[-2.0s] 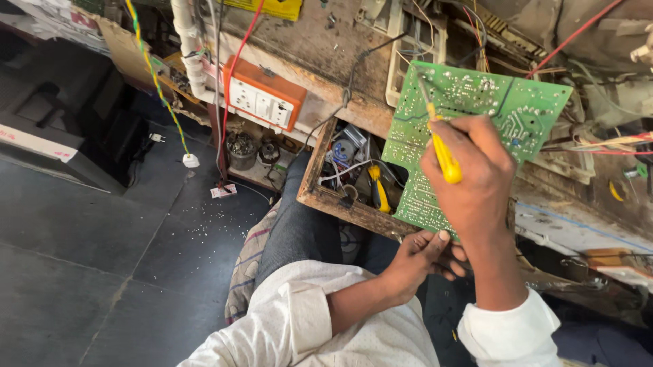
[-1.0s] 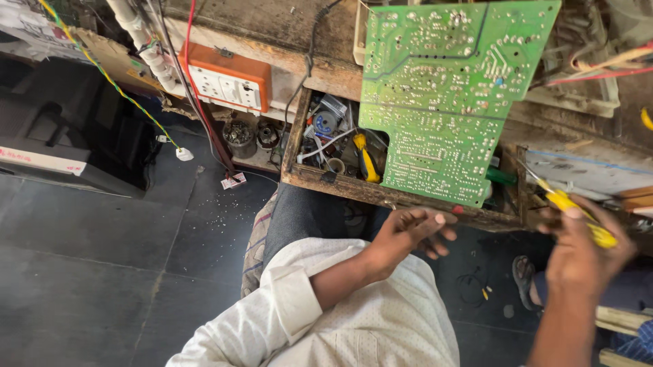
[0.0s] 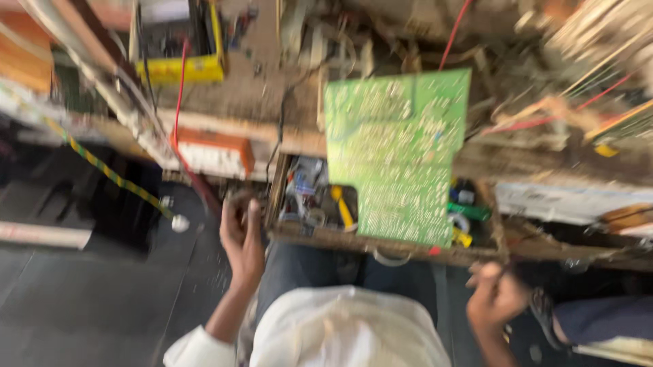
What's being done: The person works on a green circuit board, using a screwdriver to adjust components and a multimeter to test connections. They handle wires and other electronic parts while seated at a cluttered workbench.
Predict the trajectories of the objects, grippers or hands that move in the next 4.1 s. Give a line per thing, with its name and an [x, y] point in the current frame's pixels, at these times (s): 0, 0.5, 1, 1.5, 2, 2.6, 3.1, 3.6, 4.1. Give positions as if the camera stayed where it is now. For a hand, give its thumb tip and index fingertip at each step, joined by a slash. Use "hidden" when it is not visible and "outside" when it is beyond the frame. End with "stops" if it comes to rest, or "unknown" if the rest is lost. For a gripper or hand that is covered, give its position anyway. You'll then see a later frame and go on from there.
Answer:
knotted black power cord: [280, 127] [280, 127] [280, 127] [256, 233] [188, 264] [214, 244] [222, 249] stops
analog multimeter in yellow box: [180, 39] [180, 39] [180, 39] [180, 39] [180, 39] [180, 39] [180, 39] [176, 61] [203, 62]
red test probe with lead: [178, 133] [178, 133] [178, 133] [178, 133] [178, 133] [178, 133] [177, 89] [188, 89] [194, 110]
black test probe with lead: [151, 97] [151, 97] [151, 97] [151, 97] [151, 97] [151, 97] [135, 85] [147, 92] [151, 116]
left hand: [253, 203]/[252, 198] [285, 216]/[281, 201] [239, 251]/[242, 254] [271, 305]/[297, 308] [254, 334]/[286, 352] [240, 272]/[262, 274] [174, 118]/[154, 114] [178, 122]/[158, 115] [174, 141]/[145, 127]
right hand: [488, 265]/[475, 273] [416, 284]/[419, 290] [420, 288]/[423, 292] [334, 283]/[310, 273] [397, 276]/[412, 302] [480, 319]/[496, 342] [376, 289]/[368, 269] [201, 68]/[192, 37] [244, 82]/[232, 73]

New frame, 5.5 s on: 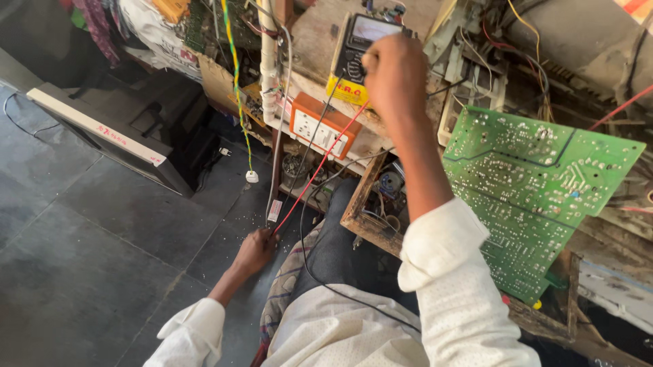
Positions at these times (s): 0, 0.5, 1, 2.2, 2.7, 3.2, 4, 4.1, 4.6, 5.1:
red test probe with lead: [281, 224] [272, 229] [258, 267] [438, 270] [506, 191] [497, 176] [494, 168] stops
black test probe with lead: [273, 229] [286, 246] [263, 258] [400, 215] [428, 133] [431, 132] [436, 131] stops
left hand: [276, 236]/[272, 238] [287, 245]/[297, 250] [308, 278]/[332, 294] [392, 216]/[424, 188] [453, 132]/[454, 118] [456, 134]/[453, 122] [459, 134]/[459, 123] stops
right hand: [373, 56]/[369, 64] [355, 225]/[355, 212] [302, 278]/[302, 267] [451, 276]/[455, 242] [508, 183]/[522, 172] [501, 173]/[512, 162] [495, 165]/[506, 153] [494, 166]/[505, 153] [493, 165]/[497, 160] [491, 167]/[496, 160]

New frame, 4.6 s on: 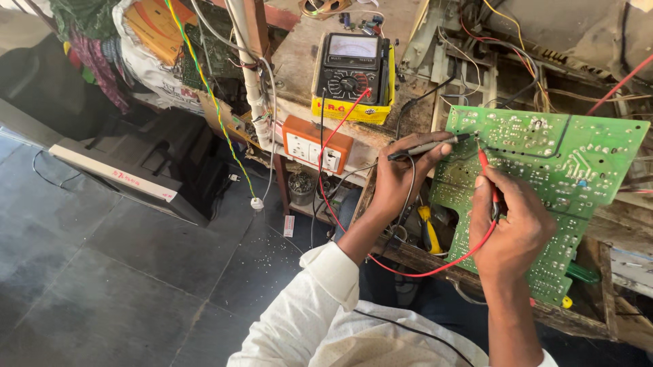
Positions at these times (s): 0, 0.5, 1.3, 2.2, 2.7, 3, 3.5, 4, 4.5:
red test probe with lead: [488, 175] [488, 174] [485, 175] [493, 169] [492, 168] [490, 170] [486, 167] [488, 208] [485, 333]
black test probe with lead: [426, 147] [426, 146] [422, 145] [421, 149] [424, 148] [424, 150] [422, 148] [409, 184] [399, 312]
left hand: [446, 150]/[448, 137] [446, 149]/[448, 136] [443, 147]/[445, 135] [442, 150]/[445, 139] [445, 151]/[446, 141] [446, 150]/[447, 141] [444, 151]/[445, 140] [441, 183]/[441, 172] [410, 324]/[414, 318]
right hand: [485, 176]/[488, 171] [482, 178]/[487, 171] [479, 178]/[483, 164] [489, 170]/[493, 164] [486, 171]/[489, 164] [483, 173]/[488, 166] [481, 173]/[484, 166] [485, 216]/[492, 201] [482, 345]/[484, 326]

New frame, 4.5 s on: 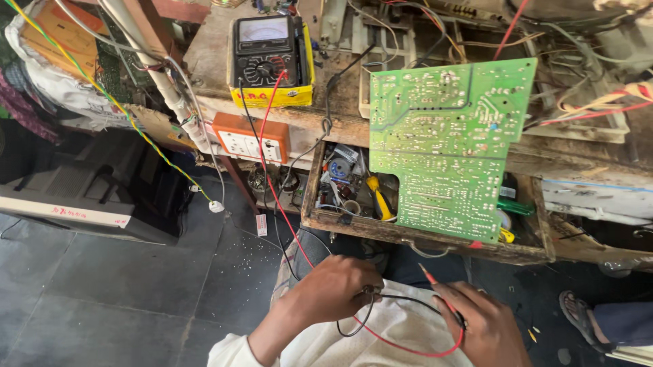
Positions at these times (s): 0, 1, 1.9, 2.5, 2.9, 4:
green circuit board: [449, 148] [456, 158] [462, 126] [458, 109] [463, 103] [480, 85]
red test probe with lead: [441, 293] [452, 337] stops
black test probe with lead: [369, 291] [394, 289] stops
red-handled paintbrush: hidden hidden [429, 211] [429, 211] [426, 217] [600, 205]
left hand: [369, 300]/[372, 293] [478, 62]/[502, 51] [414, 65]/[415, 65] unknown
right hand: [439, 304]/[439, 286] [507, 260]/[451, 248] [585, 206]/[527, 205] [582, 134]/[581, 130] [456, 230]/[457, 219] [646, 216]/outside

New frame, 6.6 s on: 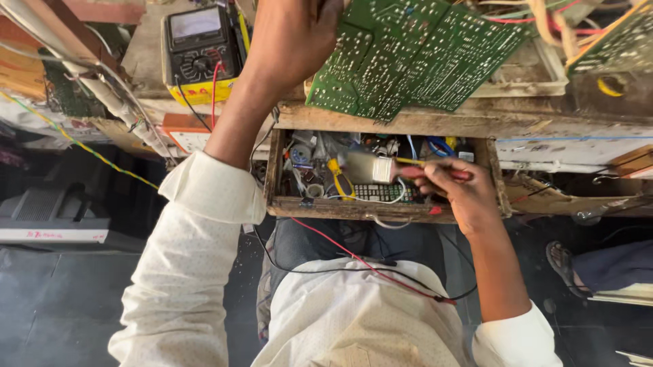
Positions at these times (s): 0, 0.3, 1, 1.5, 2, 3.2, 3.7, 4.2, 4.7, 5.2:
green circuit board: [408, 53] [402, 60] [435, 132] [427, 105] [433, 99] [438, 105] [437, 99] [434, 89] stops
left hand: outside/[324, 6] [329, 11]/[322, 9] [305, 162]/[312, 149] [361, 197]/[372, 182] [339, 145]/[340, 136] [331, 126]/[328, 120] [338, 131]/[337, 124] [345, 134]/[343, 127] stops
right hand: [428, 169]/[424, 165] [469, 135]/[483, 113] [583, 141]/[557, 144] [543, 83]/[530, 56] [535, 63]/[520, 58] [547, 70]/[524, 59] [532, 57]/[527, 51] [530, 49]/[525, 39] [531, 49]/[526, 33] [526, 49]/[522, 31]

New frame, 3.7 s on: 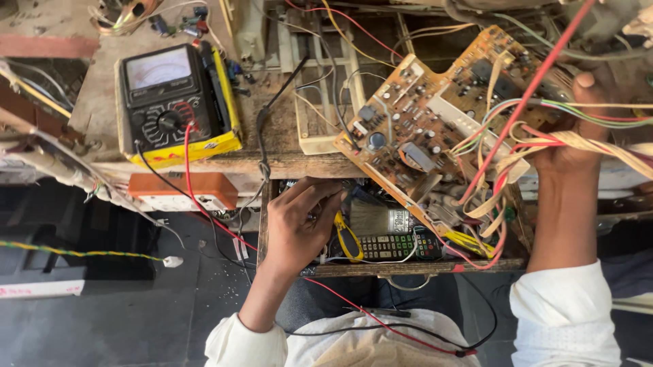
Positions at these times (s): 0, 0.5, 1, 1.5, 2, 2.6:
green circuit board: [454, 127] [456, 127] [460, 125] [456, 125] [460, 127] [444, 153]
right hand: [581, 86]/[573, 75] [590, 88]/[579, 68] [591, 88]/[581, 61] [585, 89]/[578, 61] [588, 89]/[577, 66] [578, 133]/[565, 128]

